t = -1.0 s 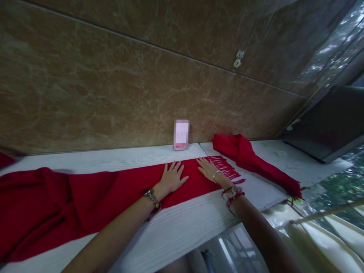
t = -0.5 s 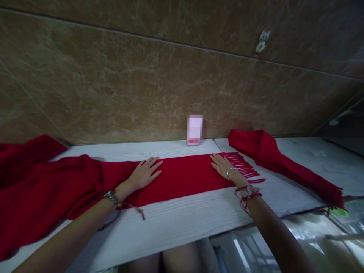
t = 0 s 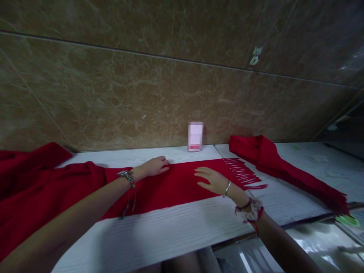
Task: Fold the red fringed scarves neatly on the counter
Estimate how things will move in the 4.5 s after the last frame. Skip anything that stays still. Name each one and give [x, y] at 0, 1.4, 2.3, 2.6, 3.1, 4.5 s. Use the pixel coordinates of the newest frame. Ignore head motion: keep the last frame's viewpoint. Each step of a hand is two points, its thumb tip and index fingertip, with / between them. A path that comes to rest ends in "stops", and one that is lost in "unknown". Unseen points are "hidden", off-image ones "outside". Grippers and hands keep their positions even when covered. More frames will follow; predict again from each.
long red fringed scarf: [145, 191] [141, 193] [164, 188] [176, 193] [187, 194] [176, 177]
left hand: [168, 168]/[169, 165] [174, 166]/[172, 166] [201, 148]/[200, 150] [217, 147]/[219, 149] [223, 158]/[224, 159] [168, 191]/[178, 187]
right hand: [198, 182]/[194, 174] [178, 195]/[178, 196] [216, 180]/[207, 176] [240, 177]/[231, 172] [244, 185]/[236, 181] [239, 187]/[228, 184]

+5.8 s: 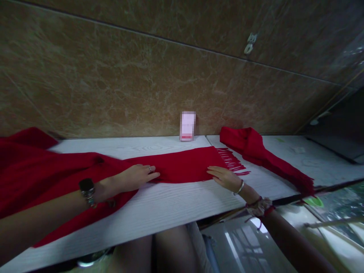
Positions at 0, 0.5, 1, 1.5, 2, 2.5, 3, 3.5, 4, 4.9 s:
long red fringed scarf: [156, 165] [146, 165] [133, 172] [128, 176] stops
left hand: [149, 179]/[159, 177] [145, 185]/[150, 185] [166, 183]/[167, 184] [166, 185]/[168, 184] [164, 186]/[169, 183] [162, 185]/[170, 183] [166, 188]/[169, 185] [169, 190]/[169, 187] [170, 191]/[170, 187] [170, 194]/[170, 187]
right hand: [213, 176]/[205, 174] [205, 179]/[200, 179] [166, 154]/[164, 154] [162, 158]/[159, 157] [162, 156]/[159, 153] [168, 159]/[164, 156] [169, 155]/[166, 156] [175, 157]/[172, 155] [166, 157]/[164, 157] [163, 155]/[160, 149]

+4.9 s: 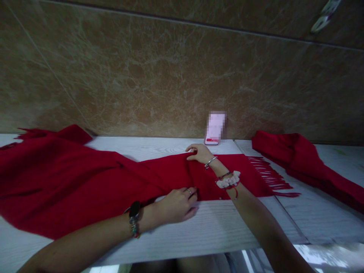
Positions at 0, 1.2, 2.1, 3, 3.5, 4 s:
long red fringed scarf: [152, 180] [156, 172] [163, 174] [152, 172] [148, 168] [144, 172]
left hand: [195, 208]/[195, 198] [194, 176]/[196, 174] [182, 164]/[184, 160] [182, 188]/[184, 180] [151, 192]/[155, 182] [98, 181]/[118, 178]
right hand: [187, 160]/[184, 153] [198, 161]/[197, 159] [201, 200]/[195, 190] [207, 178]/[203, 179] [209, 171]/[206, 172] [211, 178]/[208, 178]

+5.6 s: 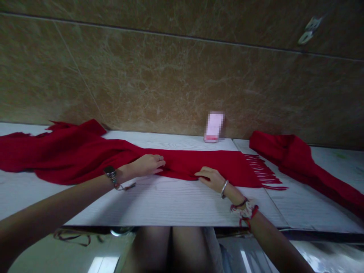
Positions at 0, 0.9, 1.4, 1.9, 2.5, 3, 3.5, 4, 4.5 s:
long red fringed scarf: [154, 153] [150, 161] [148, 169] [150, 173] [148, 173] [154, 168] [153, 171] [150, 166] [151, 168]
left hand: [162, 170]/[162, 167] [137, 165]/[139, 159] [113, 178]/[117, 182] unknown
right hand: [198, 177]/[192, 176] [199, 177]/[192, 177] [199, 180]/[190, 182] [198, 179]/[192, 181] [198, 179]/[193, 181] [200, 178]/[195, 181] [201, 182]/[198, 185] [197, 182]/[194, 183] [196, 186]/[193, 187]

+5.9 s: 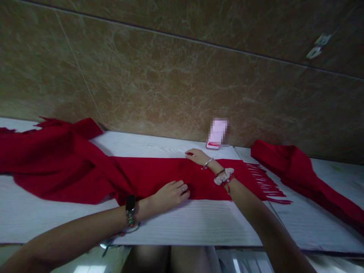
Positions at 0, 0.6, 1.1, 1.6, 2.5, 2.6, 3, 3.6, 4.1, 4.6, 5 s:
long red fringed scarf: [151, 176] [149, 175] [149, 175] [149, 174] [148, 170] [149, 169] [147, 169] [146, 175] [139, 175] [137, 175] [137, 176]
left hand: [183, 196]/[188, 194] [183, 197]/[188, 195] [189, 205]/[193, 191] [189, 210]/[194, 192] [183, 183]/[181, 169] [185, 178]/[184, 165] [187, 176]/[184, 164] [152, 168]/[157, 157] [101, 167]/[107, 167] unknown
right hand: [187, 157]/[184, 157] [182, 160]/[178, 156] [178, 157]/[174, 155] [195, 159]/[193, 159] [194, 176]/[193, 164] [191, 179]/[192, 164] [213, 176]/[214, 164] [186, 183]/[183, 167] [179, 186]/[175, 173] stops

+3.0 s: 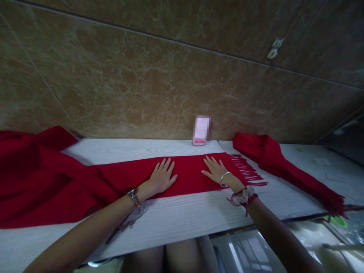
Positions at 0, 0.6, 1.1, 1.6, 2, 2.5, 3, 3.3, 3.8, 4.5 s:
long red fringed scarf: [134, 174] [133, 181] [125, 182] [123, 183] stops
left hand: [176, 176]/[172, 164] [139, 173]/[143, 161] [78, 180]/[87, 179] unknown
right hand: [201, 171]/[202, 160] [175, 182]/[172, 167] [169, 187]/[164, 174] [170, 186]/[164, 174] [170, 185]/[164, 176] [146, 205]/[139, 198] [148, 199]/[142, 198] [148, 196]/[144, 197] [150, 196]/[143, 198] [150, 196]/[142, 199]

